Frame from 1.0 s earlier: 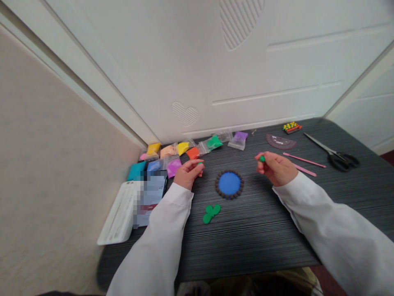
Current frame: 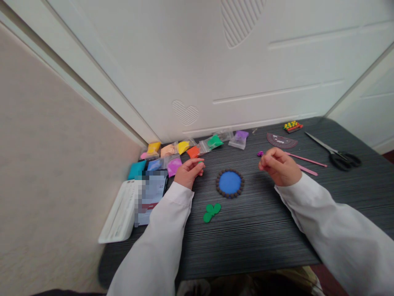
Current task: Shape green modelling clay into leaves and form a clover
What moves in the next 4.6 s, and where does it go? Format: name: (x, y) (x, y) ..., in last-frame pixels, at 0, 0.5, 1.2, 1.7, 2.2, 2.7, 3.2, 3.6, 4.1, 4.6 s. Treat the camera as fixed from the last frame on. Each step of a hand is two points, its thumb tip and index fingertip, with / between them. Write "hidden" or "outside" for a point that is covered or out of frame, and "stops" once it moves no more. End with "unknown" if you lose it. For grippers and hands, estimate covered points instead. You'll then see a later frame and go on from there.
green clay leaf piece: (262, 158) (264, 158) (269, 164) (263, 155) (264, 159) (264, 156) (259, 157) (266, 160) (266, 158) (256, 158)
right hand: (265, 157)/(268, 160) (265, 154)/(261, 159) (269, 155)/(270, 169) (266, 155)/(257, 153) (259, 161)/(260, 157) (266, 154)/(261, 153) (261, 156)/(256, 154) (258, 161)/(263, 158) (269, 151)/(263, 160) (258, 160)/(257, 156)

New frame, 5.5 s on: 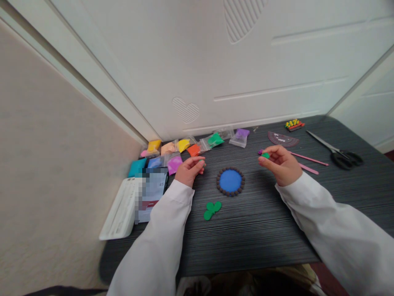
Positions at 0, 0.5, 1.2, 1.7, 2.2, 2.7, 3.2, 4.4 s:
green clay leaf piece: (266, 155) (266, 156) (265, 158) (260, 155) (262, 160) (265, 158) (267, 156) (273, 158)
right hand: (259, 159)/(264, 154) (271, 151)/(274, 164) (267, 153)/(266, 156) (263, 156)/(256, 153) (257, 164)/(261, 158) (266, 156)/(266, 165) (272, 150)/(262, 158) (280, 147)/(271, 162)

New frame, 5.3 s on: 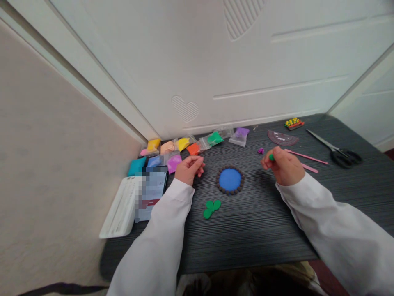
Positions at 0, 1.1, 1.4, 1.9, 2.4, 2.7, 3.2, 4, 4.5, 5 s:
green clay leaf piece: (272, 158) hidden hidden hidden (267, 184) (264, 186) stops
right hand: (273, 149)/(265, 159) (263, 214)/(257, 188) (269, 225)/(260, 196) (268, 213)/(260, 189) (270, 200)/(266, 178) (272, 192)/(268, 172) (263, 175)/(272, 181) (274, 206)/(262, 179) (274, 214)/(259, 189) (273, 212)/(259, 187)

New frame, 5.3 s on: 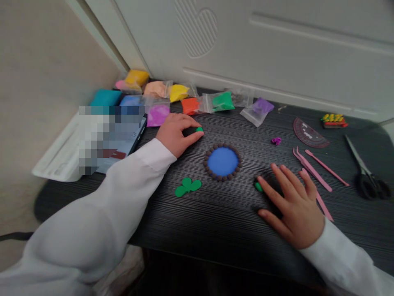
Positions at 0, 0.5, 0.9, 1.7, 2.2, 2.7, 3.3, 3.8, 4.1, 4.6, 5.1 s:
green clay leaf piece: (259, 187) (253, 195) (260, 185) (259, 185) (258, 184) (255, 184) (250, 188) (252, 183) (253, 184) (255, 180) (252, 186)
right hand: (258, 215)/(255, 185) (257, 221)/(249, 192) (259, 212)/(255, 184) (259, 210)/(253, 184) (265, 200)/(264, 175) (254, 210)/(253, 181) (249, 218)/(245, 188) (252, 211)/(250, 182) (252, 210)/(251, 182) (254, 206)/(253, 178) (252, 209)/(249, 181)

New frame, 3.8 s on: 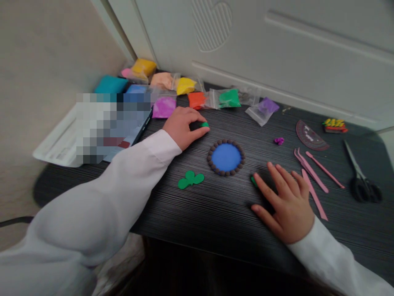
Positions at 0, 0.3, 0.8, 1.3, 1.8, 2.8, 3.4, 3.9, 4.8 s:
green clay leaf piece: (254, 180) (254, 181) (257, 177) (253, 182) (254, 181) (257, 179) (258, 177) (263, 171) hidden
left hand: (208, 130)/(207, 123) (209, 130)/(207, 123) (209, 131)/(207, 124) (209, 132)/(209, 122) (218, 144)/(220, 133) (226, 153)/(227, 132) (223, 142)/(222, 123) (217, 128)/(216, 118) unknown
right hand: (252, 207)/(252, 179) (252, 206)/(253, 179) (254, 202)/(255, 175) (252, 205)/(251, 178) (252, 203)/(252, 176) (251, 203)/(251, 175) (253, 199)/(255, 172) (258, 193)/(262, 167) unknown

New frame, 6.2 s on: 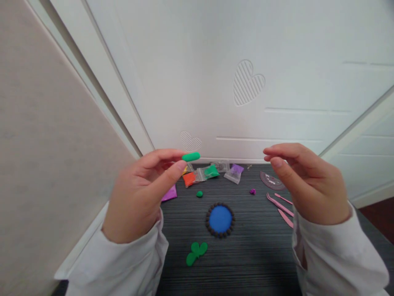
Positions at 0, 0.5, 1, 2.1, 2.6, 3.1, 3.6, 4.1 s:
green clay leaf piece: (191, 157) (84, 131) hidden (235, 179) (238, 187) (238, 190) (233, 190) (229, 190)
left hand: (184, 166)/(183, 155) (87, 142)/(105, 134) unknown
right hand: (273, 166)/(267, 153) (274, 163)/(268, 153) (272, 163)/(268, 151) (240, 189)/(233, 177) (239, 197)/(235, 181) (238, 198)/(233, 186) (237, 200)/(232, 184) (238, 201)/(234, 187)

